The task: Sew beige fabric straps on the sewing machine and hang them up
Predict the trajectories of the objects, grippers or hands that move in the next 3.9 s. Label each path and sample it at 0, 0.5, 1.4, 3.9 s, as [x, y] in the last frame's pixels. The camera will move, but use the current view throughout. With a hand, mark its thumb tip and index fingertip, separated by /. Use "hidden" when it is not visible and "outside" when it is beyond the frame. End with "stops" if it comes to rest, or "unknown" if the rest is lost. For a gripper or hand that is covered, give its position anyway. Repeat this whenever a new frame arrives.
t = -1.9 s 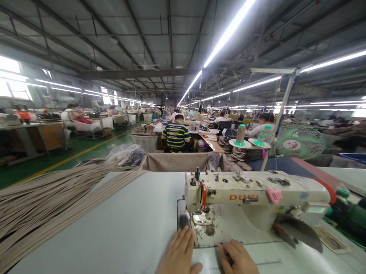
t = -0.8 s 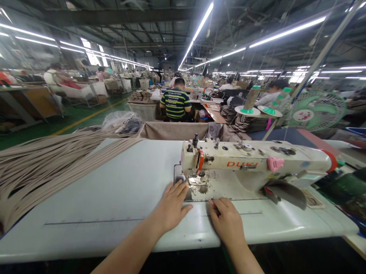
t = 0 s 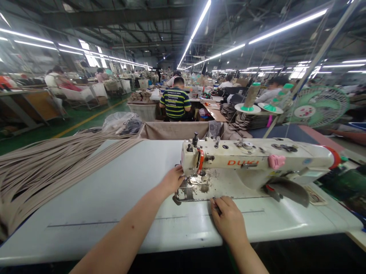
left hand: [183, 176]/[189, 173] [186, 173]/[191, 169] [183, 183]/[184, 186] unknown

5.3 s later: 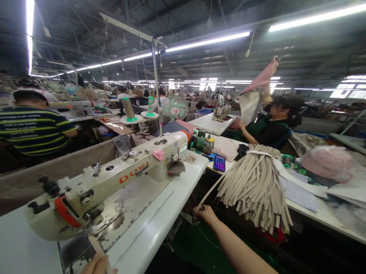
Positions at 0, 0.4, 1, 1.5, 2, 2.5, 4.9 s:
beige fabric strap: hidden hidden [109, 270] outside [96, 253] [68, 222] [64, 205]
beige fabric strap: [210, 190] [210, 189] [202, 187] [165, 202] [145, 224] [138, 232] [94, 246]
small dark thread snips: [202, 207] [201, 207] [202, 194] hidden hidden hidden [107, 250]
right hand: [202, 194]/[202, 199] [196, 198]/[197, 203] [196, 189]/[195, 195] [163, 217]/[164, 211] [145, 237]/[146, 231] [138, 248]/[141, 240] [103, 254]/[96, 247]

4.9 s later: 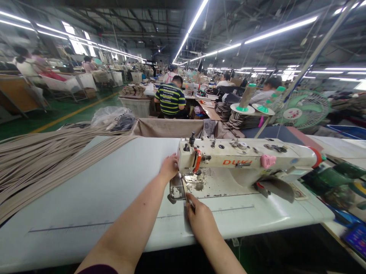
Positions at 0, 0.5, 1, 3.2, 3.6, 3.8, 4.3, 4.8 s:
beige fabric strap: [178, 153] [175, 153] [153, 159] hidden hidden hidden hidden hidden
beige fabric strap: [185, 192] [186, 193] [183, 189] [182, 180] [183, 184] [184, 187] [186, 192] [188, 207]
small dark thread snips: [190, 202] [195, 202] [178, 201] [188, 212] [188, 211] [188, 213] [188, 218] [200, 212]
left hand: [181, 166]/[183, 160] [175, 161]/[175, 164] [162, 173]/[160, 175] unknown
right hand: [189, 203]/[185, 193] [192, 198]/[190, 189] [177, 199]/[174, 202] [190, 208]/[186, 192] [191, 210]/[187, 194] [191, 211]/[187, 195] [193, 218]/[187, 198] [195, 207]/[189, 203]

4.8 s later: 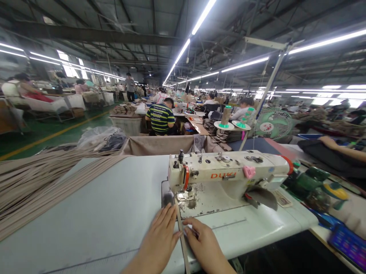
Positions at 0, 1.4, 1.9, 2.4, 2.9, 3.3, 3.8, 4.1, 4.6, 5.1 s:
beige fabric strap: [181, 228] [177, 211] [174, 197] [172, 183] [166, 180] [161, 179] [155, 177] [148, 185] [156, 193] [135, 198]
small dark thread snips: [193, 232] [195, 232] [195, 232] [195, 232] [196, 232] [195, 233] [195, 233] [195, 233] [204, 240] [282, 261]
left hand: [178, 229]/[179, 208] [180, 233]/[178, 207] [179, 229]/[177, 205] [175, 216]/[177, 199] [172, 190]/[178, 187] [173, 189]/[176, 187] [170, 200]/[171, 201] [170, 205]/[173, 206] [175, 225]/[180, 211] [176, 229]/[178, 218]
right hand: [187, 227]/[182, 223] [185, 227]/[182, 229] [185, 226]/[182, 228] [186, 227]/[183, 229] [187, 227]/[184, 230] [188, 228]/[185, 230] [188, 227]/[185, 231] [188, 228]/[184, 231] [194, 232]/[190, 236] [273, 246]/[263, 252]

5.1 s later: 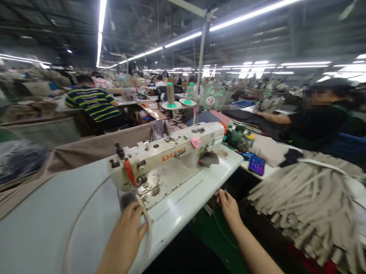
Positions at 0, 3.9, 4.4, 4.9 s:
beige fabric strap: [77, 219] hidden hidden [144, 214]
small dark thread snips: [226, 195] hidden hidden [236, 205]
right hand: [220, 188]/[216, 195] [245, 188]/[240, 191] [254, 184]/[248, 185] [226, 197]/[225, 200]

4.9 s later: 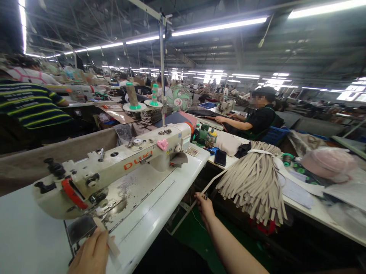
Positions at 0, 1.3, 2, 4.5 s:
beige fabric strap: [107, 237] [82, 213] [90, 217] [25, 208]
beige fabric strap: [210, 183] [203, 176] [179, 184] [90, 226]
small dark thread snips: [205, 196] hidden hidden [110, 229]
left hand: [97, 247]/[105, 231] [90, 245]/[103, 223] [92, 235]/[102, 219] [41, 217]/[52, 220]
right hand: [196, 191]/[196, 194] [194, 180]/[196, 176] [177, 193]/[176, 193] [97, 233]/[94, 228]

